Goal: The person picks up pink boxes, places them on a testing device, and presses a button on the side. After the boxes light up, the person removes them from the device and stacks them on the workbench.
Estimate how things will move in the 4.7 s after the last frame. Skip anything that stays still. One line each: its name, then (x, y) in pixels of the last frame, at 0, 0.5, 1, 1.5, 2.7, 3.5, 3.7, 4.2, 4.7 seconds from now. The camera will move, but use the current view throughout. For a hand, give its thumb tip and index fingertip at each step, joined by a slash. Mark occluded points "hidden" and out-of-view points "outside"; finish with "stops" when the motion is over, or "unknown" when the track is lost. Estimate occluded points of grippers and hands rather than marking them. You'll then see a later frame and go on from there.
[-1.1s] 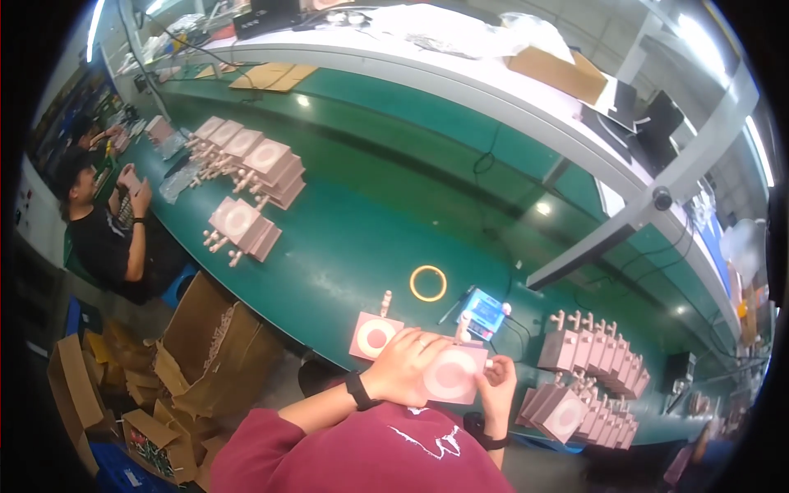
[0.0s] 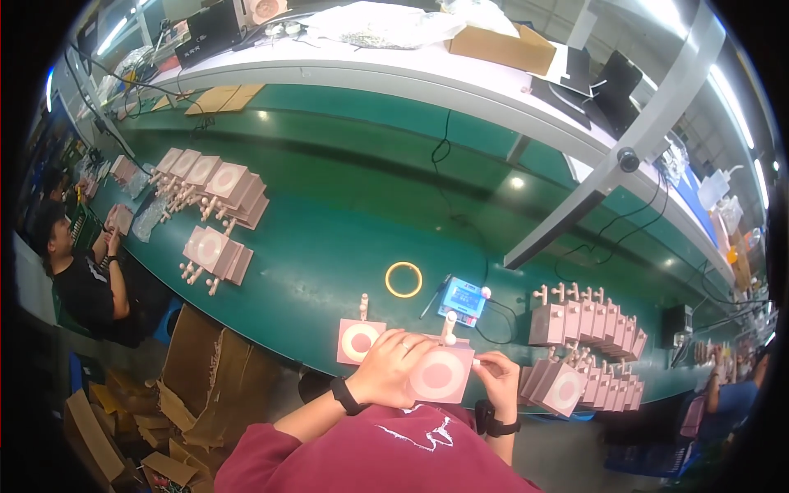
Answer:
pink box with ring light: (440, 373) (447, 372) (460, 363) (552, 386) (549, 395) (573, 411) (574, 393) (576, 392) (577, 385)
pink box with ring light: (360, 341) (360, 341) (360, 341) (411, 355) (425, 355) stops
pink box with ring light: (208, 249) (208, 249) (208, 249) (208, 249) (239, 252) (353, 342) (376, 349) (375, 345) (391, 345)
left hand: (417, 392)/(435, 345) (419, 389)/(442, 344) (415, 381)/(416, 310) (399, 374)/(412, 330) (402, 213)/(361, 195) (325, 347)/(338, 312) (340, 355)/(368, 331) (355, 357)/(387, 339) (351, 361)/(386, 335)
right hand: (477, 359)/(475, 362) (478, 344)/(468, 339) (496, 348)/(487, 336) (585, 393)/(570, 365) (578, 411)/(572, 392) (606, 407)/(598, 401) (603, 379)/(590, 374) (604, 383)/(599, 382) (549, 392)/(596, 383)

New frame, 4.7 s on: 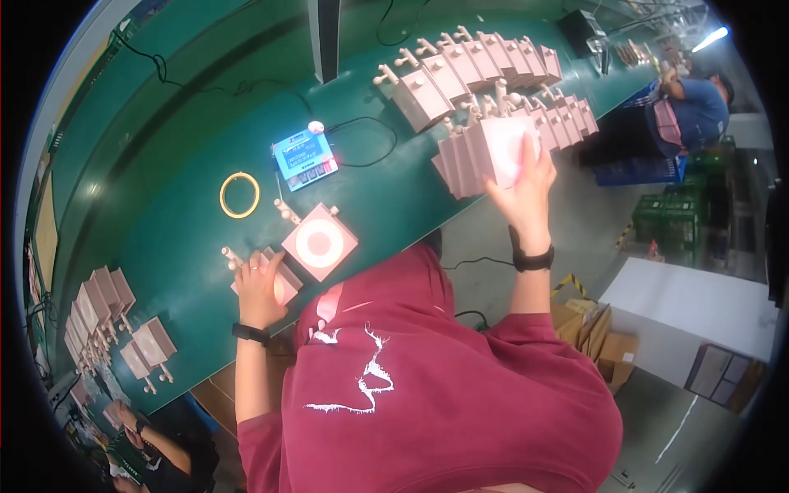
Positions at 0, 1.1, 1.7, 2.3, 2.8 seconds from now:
pink box with ring light: (319, 243) (319, 243) (319, 243) (307, 259) (307, 288)
pink box with ring light: (274, 279) (253, 288) (241, 292) stops
pink box with ring light: (420, 100) (381, 88) (401, 92) (382, 95) (382, 95)
left hand: (283, 304)/(280, 256) (288, 316)/(260, 288) (315, 291)/(289, 254) (314, 289)/(281, 241) (308, 328)/(302, 298)
right hand: (483, 178)/(534, 136) (403, 71)/(420, 69) (427, 78)/(422, 84) (333, 223)/(325, 183) (335, 290)/(293, 246)

